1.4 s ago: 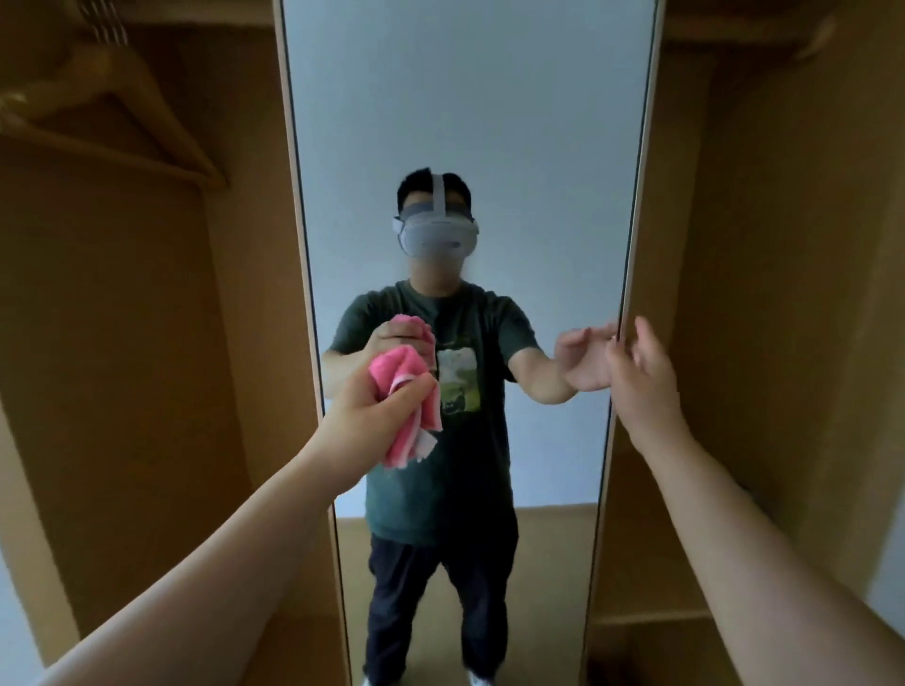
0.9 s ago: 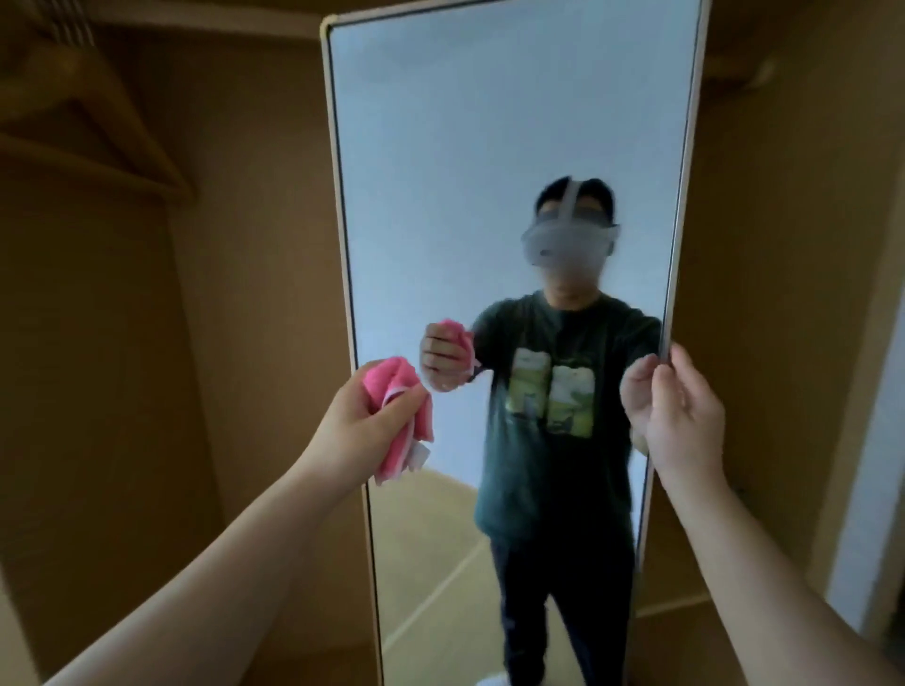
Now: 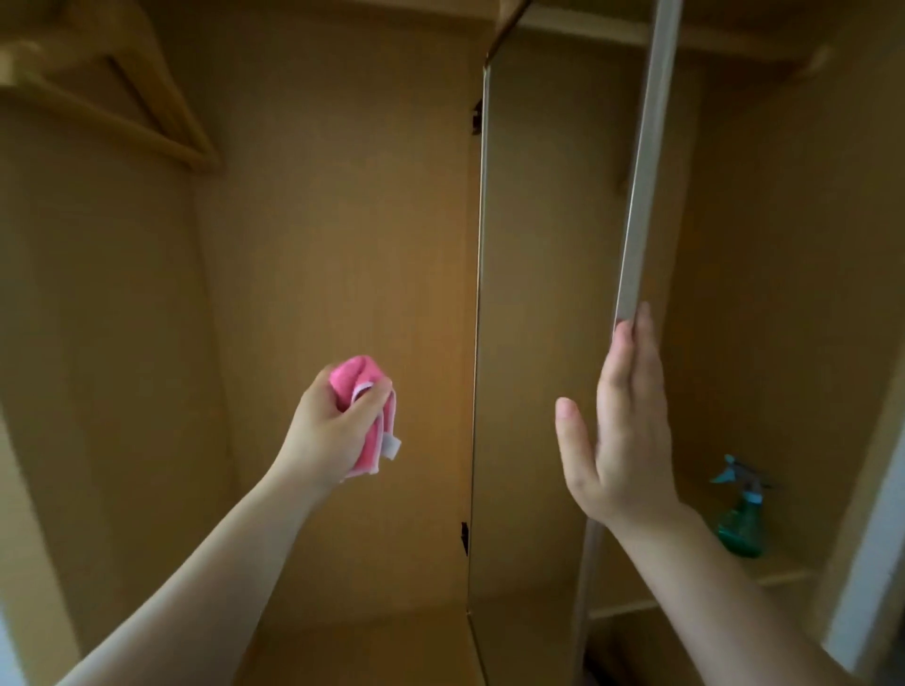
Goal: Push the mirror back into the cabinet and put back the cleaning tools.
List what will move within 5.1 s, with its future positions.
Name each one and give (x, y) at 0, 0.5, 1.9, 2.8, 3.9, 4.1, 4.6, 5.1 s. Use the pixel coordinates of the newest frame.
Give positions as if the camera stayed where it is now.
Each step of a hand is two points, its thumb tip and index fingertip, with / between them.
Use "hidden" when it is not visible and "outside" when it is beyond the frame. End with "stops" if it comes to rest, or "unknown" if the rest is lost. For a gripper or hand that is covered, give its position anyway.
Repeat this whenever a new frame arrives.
tall framed mirror: (544, 361) (524, 348) (513, 410) stops
pink cleaning cloth: (363, 409) (351, 410) (548, 453) (692, 478) (714, 474) (718, 489) outside outside
green spray bottle: (742, 515) (742, 515) (742, 515) (742, 515) (747, 489) (747, 487) outside outside
left hand: (385, 377)/(376, 370) (375, 377)/(362, 372) (574, 430)/(550, 407) (708, 461)/(687, 450) (726, 462)/(704, 445) (729, 479)/(708, 456) outside/(665, 671) outside
right hand: (569, 387)/(622, 319) (525, 368)/(580, 307) (678, 422)/(673, 391) (791, 484)/(786, 459) (740, 474)/(748, 477) (741, 470)/(745, 469) (719, 659)/(710, 648) outside

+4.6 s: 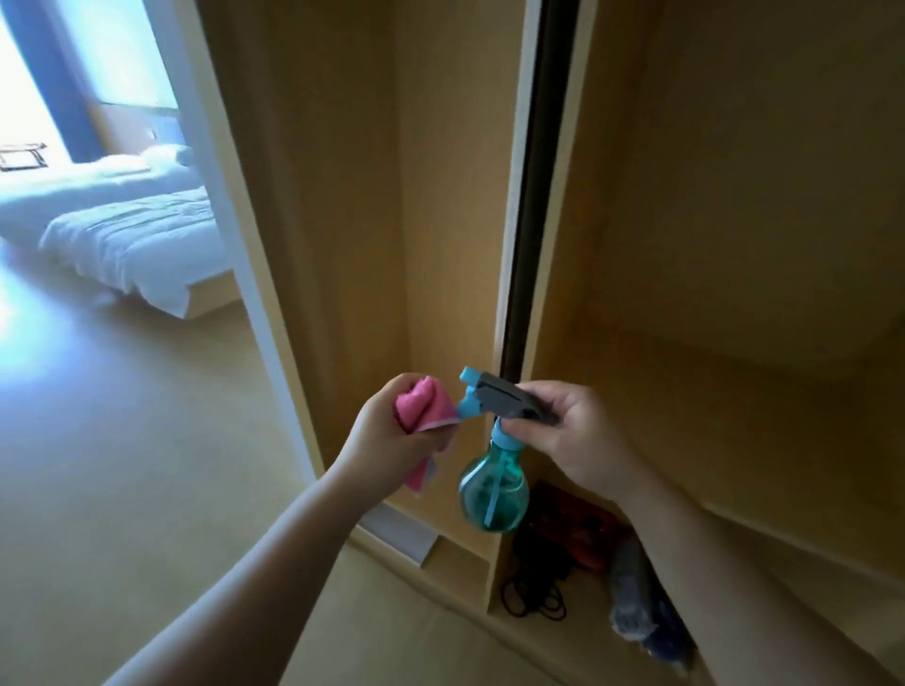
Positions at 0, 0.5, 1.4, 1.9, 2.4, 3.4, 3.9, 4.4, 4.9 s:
pink cleaning cloth: (424, 420) (230, 423) (306, 434) (339, 526) (371, 545) (376, 548) (375, 544) (376, 538) (382, 541)
green spray bottle: (496, 460) (307, 466) (348, 478) (398, 585) (448, 575) (455, 568) stops
left hand: (452, 431)/(444, 398) (262, 427)/(250, 404) (318, 441)/(315, 429) (347, 531)/(348, 518) (377, 552)/(378, 539) (382, 557)/(384, 542) (378, 547)/(382, 534) (373, 540)/(377, 530) (367, 526)/(372, 515)
right hand: (501, 425)/(491, 409) (308, 430)/(311, 410) (343, 466)/(342, 445) (390, 574)/(394, 563) (438, 568)/(442, 568) (447, 565)/(455, 553) (367, 553)/(379, 531) (370, 555)/(379, 536) (402, 541)/(408, 537)

